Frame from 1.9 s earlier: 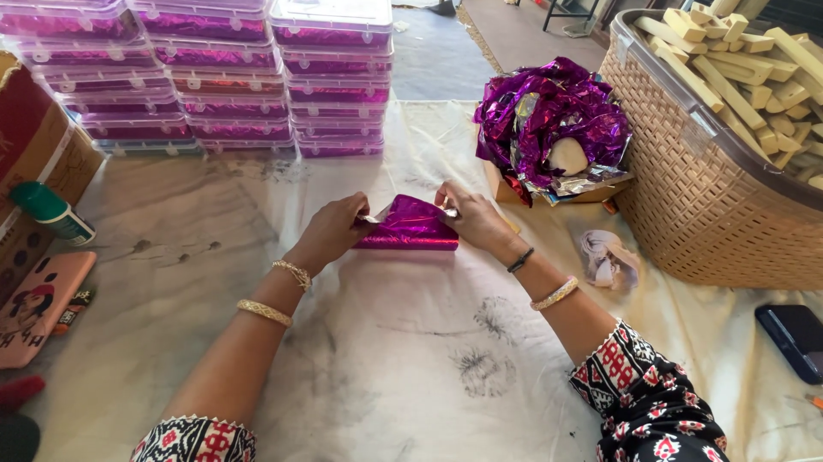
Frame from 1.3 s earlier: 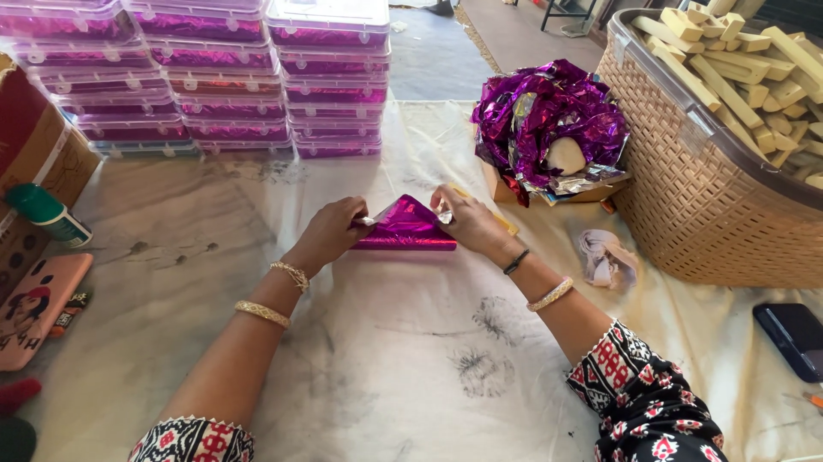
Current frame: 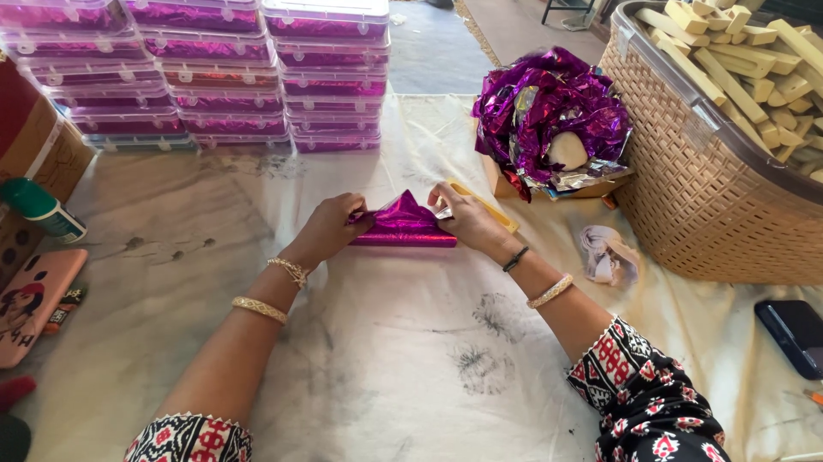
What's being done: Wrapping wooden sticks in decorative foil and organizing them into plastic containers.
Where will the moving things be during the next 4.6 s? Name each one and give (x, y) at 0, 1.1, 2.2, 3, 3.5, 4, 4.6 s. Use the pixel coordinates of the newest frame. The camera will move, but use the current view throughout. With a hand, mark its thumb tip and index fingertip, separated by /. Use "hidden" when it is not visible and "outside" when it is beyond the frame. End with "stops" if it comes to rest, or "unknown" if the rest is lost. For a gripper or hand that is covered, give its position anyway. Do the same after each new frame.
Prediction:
left hand: (371, 223)/(359, 217) (368, 224)/(358, 219) (364, 219)/(357, 207) (365, 217)/(357, 205) (360, 214)/(348, 197) (407, 252)/(411, 244) (394, 239)/(381, 231)
right hand: (436, 224)/(434, 203) (433, 225)/(431, 206) (442, 214)/(442, 197) (410, 242)/(407, 221) (414, 252)/(412, 225) (415, 248)/(416, 223) (416, 255)/(416, 224)

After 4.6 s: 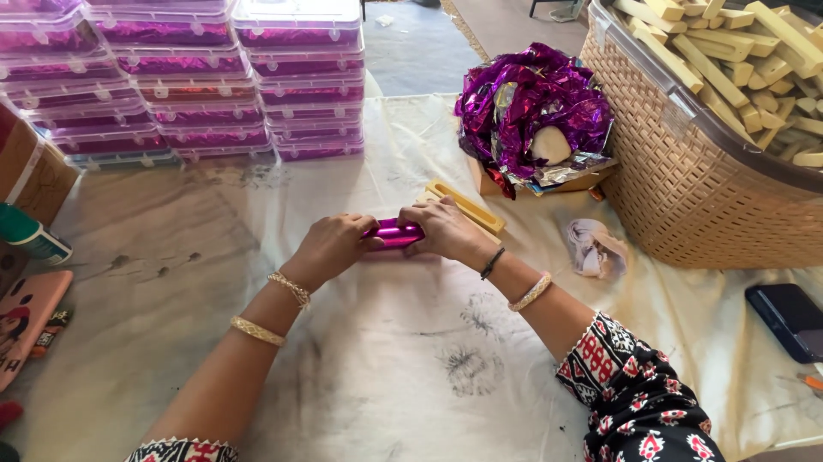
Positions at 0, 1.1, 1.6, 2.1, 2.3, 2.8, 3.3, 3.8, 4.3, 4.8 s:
purple foil-wrapped stick: (391, 235) (378, 218) (328, 207) (326, 207) (322, 208) (317, 211) stops
purple and silver foil sheet: hidden hidden hidden hidden hidden hidden hidden (539, 91) (523, 101) (497, 116)
left hand: (382, 242)/(369, 235) (359, 229)/(344, 221) (319, 215)/(301, 213) (318, 218)/(298, 217) (317, 216)/(294, 220) (307, 208)/(281, 200) (439, 162)/(428, 157) (549, 116)/(561, 106) (519, 80)/(514, 76) (474, 74)/(471, 63)
right hand: (405, 256)/(404, 226) (406, 226)/(404, 200) (408, 222)/(408, 202) (422, 204)/(422, 186) (450, 171)/(454, 154) (575, 127)/(586, 118) (561, 134)/(568, 132) (570, 134)/(586, 119) (570, 138)/(577, 127) (546, 125)/(547, 121)

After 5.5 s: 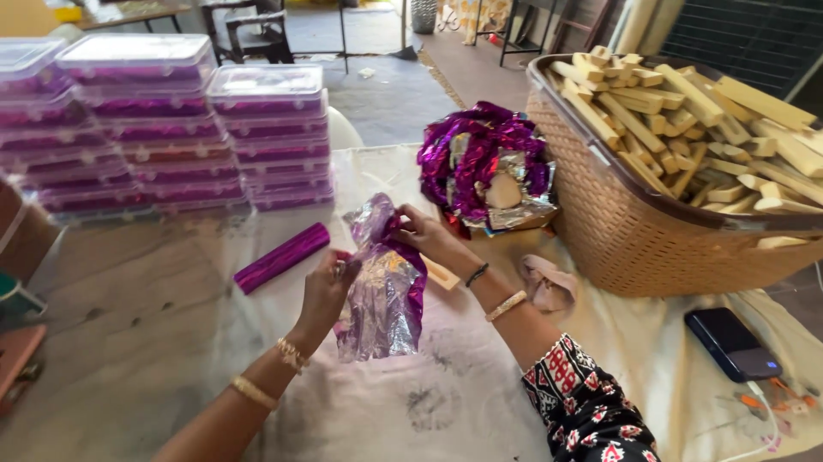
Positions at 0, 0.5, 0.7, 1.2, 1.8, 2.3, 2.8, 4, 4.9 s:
grooved wooden stick: (434, 248) (434, 248) (433, 249) (428, 251) (431, 247) (427, 243) (427, 240) (411, 231) (376, 276)
grooved wooden stick: (433, 269) (433, 269) (433, 269) (433, 269) (428, 257) (424, 254) (422, 246) (406, 237) (373, 284)
purple and silver foil sheet: (383, 282) (371, 307) (378, 304) (375, 306) (371, 299) (372, 298) (373, 301) (384, 304) (380, 303)
left hand: (360, 263)/(354, 266) (384, 298)/(387, 298) (385, 309)/(381, 275) (386, 321)/(375, 277) (389, 319)/(390, 274) (388, 319)/(394, 281) (391, 318)/(395, 282) (385, 318)/(360, 268) (347, 295)/(335, 257)
right hand: (393, 234)/(387, 222) (392, 255)/(389, 256) (397, 246)/(395, 239) (417, 255)/(429, 247) (426, 249)/(430, 241) (416, 256)/(417, 245) (418, 248)/(418, 218) (398, 229)/(406, 202) (372, 287)/(361, 261)

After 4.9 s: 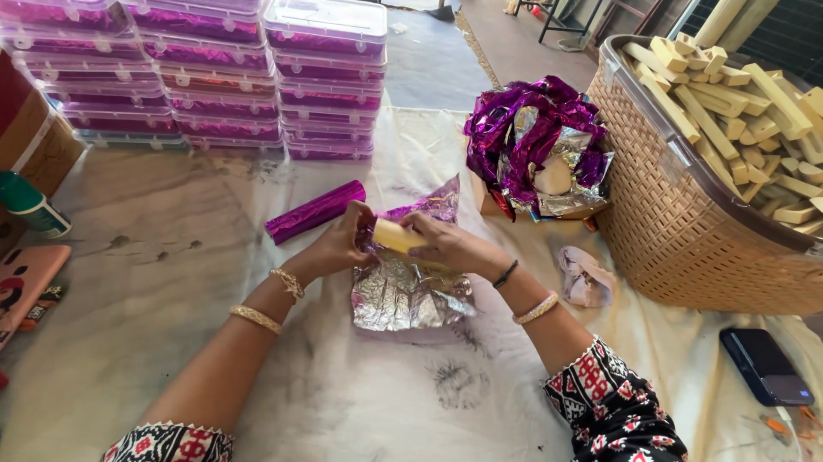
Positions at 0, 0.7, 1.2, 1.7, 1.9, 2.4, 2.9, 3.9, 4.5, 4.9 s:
left hand: (380, 258)/(372, 218) (381, 264)/(381, 238) (379, 267)/(380, 239) (384, 269)/(381, 239) (391, 258)/(378, 234) (380, 230)/(377, 218) (379, 250)/(394, 245) (380, 278)/(383, 276) (389, 256)/(401, 245) (393, 250)/(399, 231)
right hand: (410, 255)/(402, 227) (433, 268)/(430, 236) (441, 270)/(436, 240) (450, 245)/(467, 225) (439, 233)/(444, 176) (443, 211)/(450, 200) (460, 264)/(451, 255) (433, 265)/(430, 238) (435, 262)/(430, 235) (432, 251)/(432, 234)

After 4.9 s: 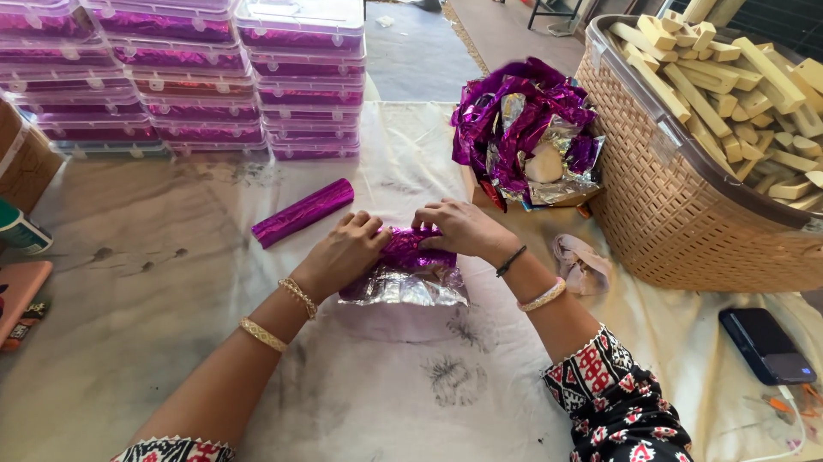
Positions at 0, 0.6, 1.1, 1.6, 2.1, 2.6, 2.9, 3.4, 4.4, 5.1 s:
left hand: (381, 248)/(385, 229) (372, 253)/(387, 229) (367, 258)/(380, 232) (364, 257)/(375, 237) (361, 261)/(377, 240) (354, 263)/(376, 245) (350, 270)/(362, 255) (388, 266)/(379, 237) (370, 254)/(380, 233) (367, 255)/(370, 246)
right hand: (421, 248)/(420, 230) (438, 251)/(416, 227) (443, 253)/(413, 224) (441, 247)/(414, 227) (442, 257)/(417, 228) (446, 256)/(425, 238) (439, 264)/(425, 243) (425, 260)/(427, 241) (438, 255)/(427, 242) (448, 260)/(427, 243)

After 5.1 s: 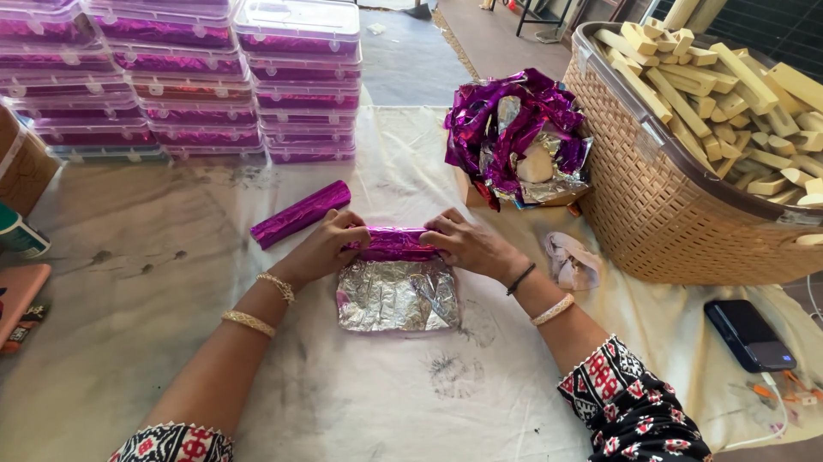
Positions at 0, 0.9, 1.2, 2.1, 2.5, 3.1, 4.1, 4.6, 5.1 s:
purple and silver foil sheet: (397, 275) (398, 277) (399, 277) (410, 257) (397, 245) (397, 236) (398, 236) stops
left hand: (363, 253)/(367, 245) (358, 266)/(364, 260) (358, 270)/(364, 262) (392, 259)/(398, 253) (388, 217)/(381, 208) (358, 226)/(359, 211) (361, 228)/(364, 226) (361, 231)/(360, 232) (397, 250)/(398, 246)
right hand: (443, 257)/(422, 241) (447, 272)/(437, 266) (435, 257)/(424, 244) (426, 262)/(419, 252) (433, 264)/(424, 240) (435, 233)/(437, 222) (436, 227)/(449, 209) (439, 233)/(423, 235) (438, 232)/(424, 233)

